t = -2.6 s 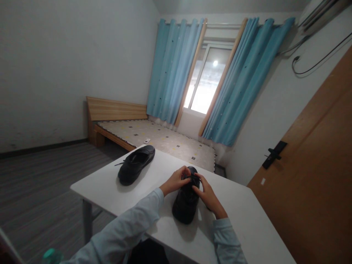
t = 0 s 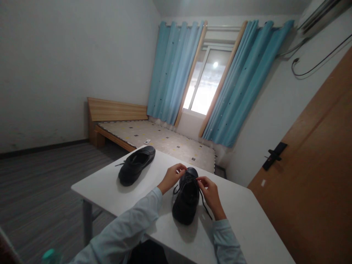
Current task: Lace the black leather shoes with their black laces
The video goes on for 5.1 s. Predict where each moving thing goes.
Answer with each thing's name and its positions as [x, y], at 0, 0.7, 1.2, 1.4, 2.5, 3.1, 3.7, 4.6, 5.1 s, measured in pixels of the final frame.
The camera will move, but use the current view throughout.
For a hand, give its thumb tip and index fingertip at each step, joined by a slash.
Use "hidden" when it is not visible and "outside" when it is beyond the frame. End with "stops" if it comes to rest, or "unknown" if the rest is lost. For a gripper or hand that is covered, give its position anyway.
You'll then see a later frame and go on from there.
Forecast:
black shoelace: [196, 180] [197, 182] [198, 182] [199, 182] [199, 182] [200, 183] [201, 183] stops
left hand: [185, 171]/[187, 171] [191, 185]/[193, 174] [191, 185]/[192, 174] stops
right hand: [198, 180]/[196, 180] [197, 179]/[197, 181] [199, 178]/[198, 180] [199, 178]/[198, 180] [200, 179]/[203, 177] [200, 181]/[199, 179] [200, 182]/[201, 184] [211, 178]/[215, 179] [212, 176]/[215, 176]

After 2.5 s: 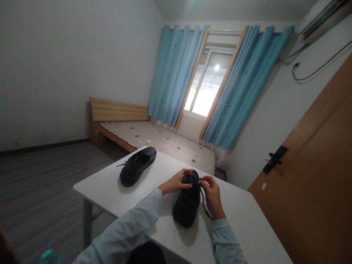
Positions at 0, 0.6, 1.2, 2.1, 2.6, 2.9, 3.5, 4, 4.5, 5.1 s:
black shoelace: [200, 184] [201, 185] [202, 185] [204, 182] [203, 183] [203, 180] [202, 189] [191, 180] stops
left hand: [192, 188]/[192, 173] [192, 188]/[192, 173] [192, 188]/[192, 173] [191, 188]/[191, 174] [191, 188]/[191, 174] [191, 188]/[191, 173] [191, 187]/[191, 174] [187, 177]/[188, 175] stops
right hand: [201, 180]/[204, 179] [200, 183]/[200, 181] [201, 184]/[202, 186] [212, 180]/[215, 182] [213, 178]/[216, 179] [216, 178]/[218, 178] [202, 183]/[204, 172] [194, 187]/[197, 176] stops

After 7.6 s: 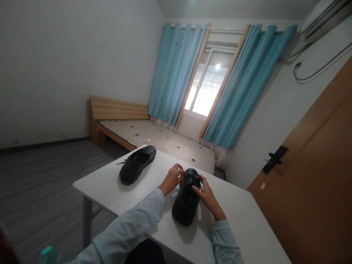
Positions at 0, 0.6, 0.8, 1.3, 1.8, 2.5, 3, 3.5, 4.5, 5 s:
black shoelace: [186, 177] [188, 179] [188, 178] [186, 176] [186, 176] [184, 172] [182, 170] [192, 177] [200, 185] [201, 185]
left hand: [183, 176]/[187, 175] [185, 176]/[187, 176] [186, 175]/[187, 174] [183, 174]/[186, 175] [187, 175]/[184, 176] [176, 165]/[177, 166] [173, 164]/[175, 162] [183, 170]/[185, 176] [186, 177]/[191, 174] [187, 179]/[191, 174]
right hand: [194, 186]/[197, 175] [195, 188]/[198, 176] [194, 187]/[198, 176] [194, 187]/[198, 175] [194, 187]/[198, 176] [195, 188]/[198, 176] [195, 188]/[199, 177] [203, 181]/[199, 181] stops

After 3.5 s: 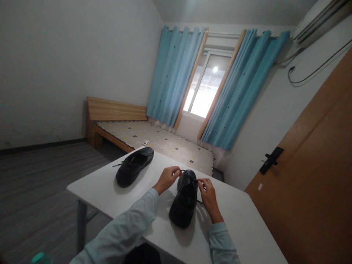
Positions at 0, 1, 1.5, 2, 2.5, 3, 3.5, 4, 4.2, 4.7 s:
black shoelace: [188, 177] [197, 185] [198, 186] [198, 186] stops
left hand: [179, 171]/[182, 177] [182, 178]/[187, 175] [183, 179]/[187, 175] [183, 179]/[188, 175] [188, 183]/[189, 173] [188, 186]/[188, 173] stops
right hand: [200, 181]/[196, 181] [196, 182]/[197, 183] [199, 180]/[198, 183] [199, 181]/[201, 178] [199, 182]/[198, 180] [200, 182]/[200, 185] [208, 181]/[209, 182] [207, 178]/[209, 181] [201, 182]/[201, 185] [202, 184]/[203, 186]

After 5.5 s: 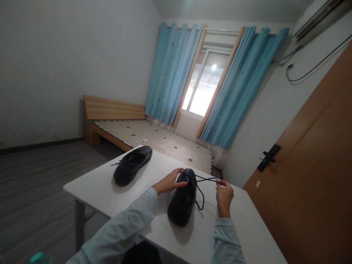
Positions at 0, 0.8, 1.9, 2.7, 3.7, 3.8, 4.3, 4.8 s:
black shoelace: [203, 181] [202, 187] [191, 181] [188, 178] [187, 178] [187, 178] [186, 177] [183, 175]
left hand: [186, 185]/[185, 170] [187, 184]/[185, 171] [182, 176]/[184, 175] [184, 175]/[183, 176] [183, 173]/[183, 174] [184, 173]/[183, 174] [185, 174]/[183, 171] [183, 170]/[180, 167]
right hand: [218, 180]/[217, 181] [209, 189]/[204, 175] [193, 184]/[191, 177] [191, 184]/[194, 175] stops

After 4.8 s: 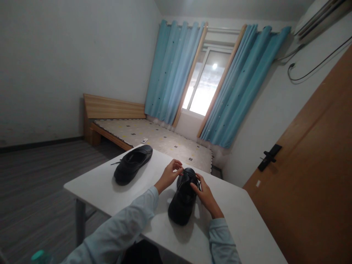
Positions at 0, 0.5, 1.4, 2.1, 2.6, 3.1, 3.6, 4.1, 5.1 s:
black shoelace: [184, 175] [184, 173] [183, 173] [181, 169] [182, 167] [181, 166] [182, 167] [185, 175] [190, 177]
left hand: [183, 169]/[181, 166] [182, 173]/[183, 173] [180, 173]/[183, 174] [178, 165]/[178, 165] [177, 161]/[176, 165] [177, 161]/[176, 163] [179, 162]/[179, 164] [185, 170]/[185, 171] [185, 170]/[186, 173]
right hand: [192, 183]/[195, 174] [192, 183]/[194, 173] [192, 183]/[197, 172] [193, 184]/[199, 173] [194, 186]/[198, 175] [193, 185]/[197, 174] [198, 179]/[194, 176] [198, 181]/[195, 181] [199, 180]/[199, 180]

